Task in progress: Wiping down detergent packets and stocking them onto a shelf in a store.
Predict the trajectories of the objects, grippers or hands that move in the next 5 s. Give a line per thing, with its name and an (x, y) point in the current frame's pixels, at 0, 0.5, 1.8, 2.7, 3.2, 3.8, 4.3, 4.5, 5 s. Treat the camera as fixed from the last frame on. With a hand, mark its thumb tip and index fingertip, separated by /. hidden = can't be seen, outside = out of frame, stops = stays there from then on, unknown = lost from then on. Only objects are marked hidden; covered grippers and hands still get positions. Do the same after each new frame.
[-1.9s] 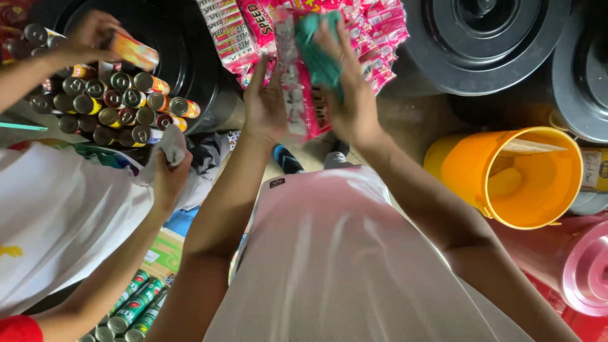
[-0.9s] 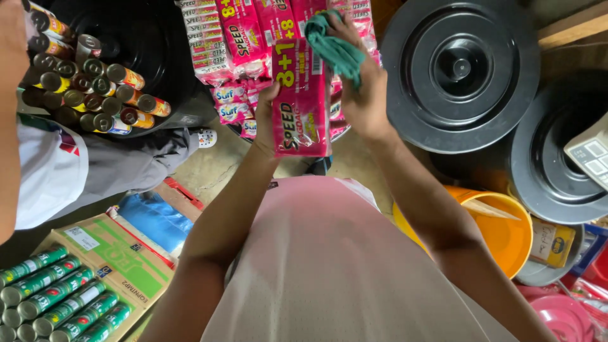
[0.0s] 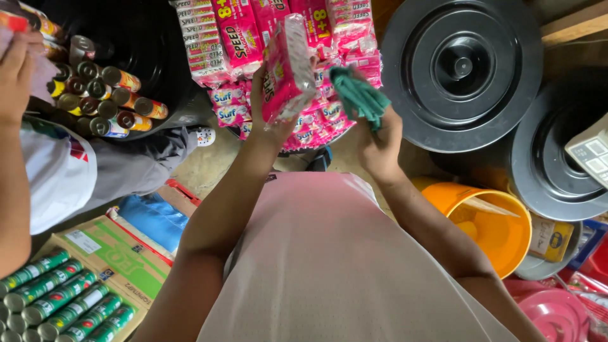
green cleaning cloth: (359, 95) (286, 69) (391, 48) (336, 90) (329, 94) (347, 102) stops
pink Speed detergent multipack: (288, 71) (280, 40) (279, 71) (270, 102) (253, 78) (289, 59) outside hidden hidden
left hand: (267, 67)/(289, 44) (267, 37)/(295, 39) (269, 59)/(284, 43) (271, 115)/(281, 66) (238, 63)/(255, 47) (273, 45)/(269, 14) outside unknown
right hand: (349, 120)/(340, 93) (294, 88)/(279, 73) (391, 58)/(398, 39) (338, 108)/(321, 90) (334, 105)/(354, 91) (281, 127)/(310, 58) (368, 10)/outside unknown

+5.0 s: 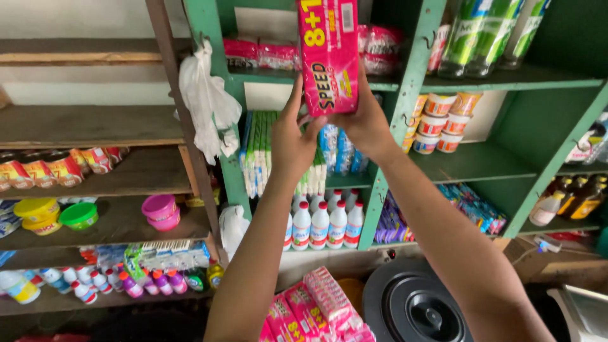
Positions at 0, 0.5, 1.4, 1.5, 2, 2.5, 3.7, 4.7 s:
green cleaning cloth: outside outside outside outside outside outside (328, 331) (391, 316)
pink Speed detergent multipack: (330, 52) (308, 22) (303, 23) (303, 23) (304, 28) hidden hidden hidden
left hand: (329, 115)/(301, 73) (295, 22)/(283, 14) (293, 32)/(281, 17) (294, 35)/(281, 19) (289, 34)/(276, 20) (271, 207)/(277, 187) outside (332, 258)/(302, 256)
right hand: (325, 116)/(355, 56) (310, 31)/(322, 9) (320, 32)/(330, 4) (322, 33)/(330, 7) (329, 31)/(330, 18) (330, 70)/(331, 68) outside/(329, 332) (397, 322)/(400, 310)

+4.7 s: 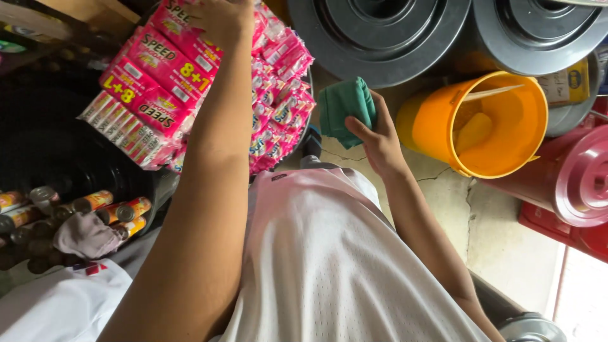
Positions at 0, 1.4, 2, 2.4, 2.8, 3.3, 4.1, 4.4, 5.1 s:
green cleaning cloth: (346, 112) (153, 162) (146, 191) (152, 185) (184, 164) (195, 171) (168, 151) (189, 156) (153, 154)
pink Speed detergent multipack: hidden (200, 172) (192, 178) (200, 174) (192, 162) (193, 146) (203, 151) (198, 152) (204, 155)
left hand: outside (160, 171)/(187, 142) (150, 158)/(166, 134) (158, 161)/(182, 135) (147, 152)/(169, 136) (147, 141)/(173, 114) (165, 144)/(192, 121) (154, 152)/(182, 128) (164, 149)/(194, 126)
right hand: (353, 115)/(357, 91) (175, 151)/(146, 126) (173, 180)/(132, 164) (186, 162)/(146, 158) (227, 176)/(195, 187) (221, 140)/(227, 106) (193, 151)/(168, 110) (257, 73)/(195, 61) (205, 122)/(157, 100)

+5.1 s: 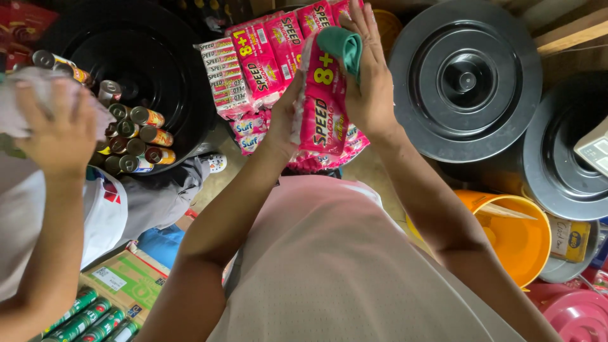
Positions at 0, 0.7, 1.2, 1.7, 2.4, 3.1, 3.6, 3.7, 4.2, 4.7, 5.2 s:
green cleaning cloth: (342, 48) (327, 109) (340, 122) (392, 87) (399, 139) (336, 165) (311, 144) (302, 152) (327, 92) (307, 102) (423, 64)
pink Speed detergent multipack: (321, 95) (324, 97) (324, 96) (354, 112) (376, 108) (338, 102) (306, 89) (297, 91) (292, 82) (297, 76) (315, 97)
left hand: (296, 73)/(325, 70) (295, 77)/(328, 75) (304, 78)/(338, 74) (327, 86)/(362, 88) (364, 104)/(398, 100) (296, 85)/(346, 83) (270, 73)/(312, 77) (262, 67)/(314, 63) (258, 60)/(302, 61) (265, 56)/(303, 50) (290, 71)/(325, 66)
right hand: (354, 63)/(348, 21) (340, 131)/(316, 96) (357, 147)/(347, 101) (392, 105)/(403, 61) (403, 156)/(399, 132) (355, 177)/(332, 154) (329, 158)/(299, 134) (327, 175)/(290, 151) (320, 113)/(327, 74) (329, 115)/(309, 88) (419, 73)/(427, 52)

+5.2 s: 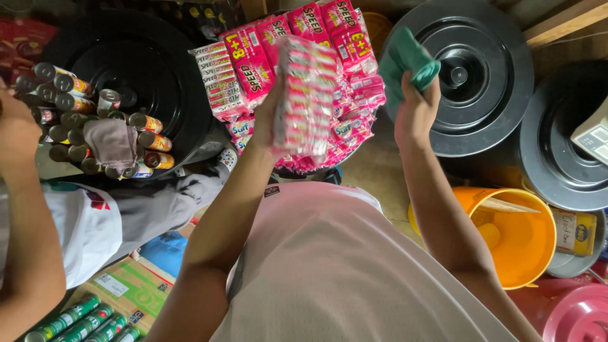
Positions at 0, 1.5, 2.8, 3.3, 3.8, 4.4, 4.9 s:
green cleaning cloth: (409, 62) hidden hidden (331, 123) stops
pink Speed detergent multipack: (305, 100) (294, 99) (314, 103) (303, 122) (300, 121) (321, 54) outside
left hand: (279, 76)/(312, 70) (293, 84)/(264, 71) (326, 128)/(292, 86) (303, 142)/(287, 111) (299, 134)/(287, 104) (306, 106)/(293, 49) outside
right hand: (405, 71)/(412, 50) (348, 93)/(324, 83) (329, 103)/(310, 99) (316, 119)/(302, 118) (312, 124)/(323, 101) (341, 110)/(350, 38) outside

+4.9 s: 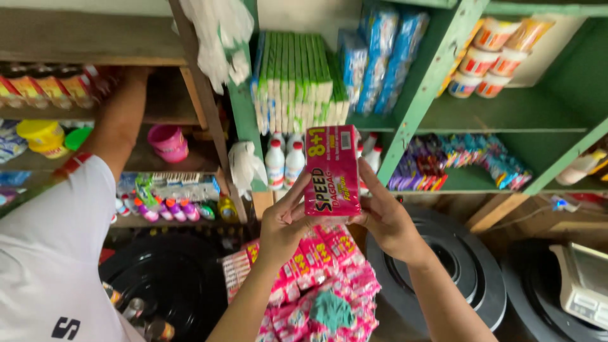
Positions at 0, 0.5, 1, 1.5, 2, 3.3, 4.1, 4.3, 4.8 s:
pink Speed detergent multipack: (332, 173) outside outside outside outside outside outside outside outside
left hand: (322, 218)/(307, 174) (307, 54)/(281, 2) outside outside outside outside outside outside outside
right hand: (350, 217)/(361, 161) (341, 54)/outside outside outside outside outside outside stops

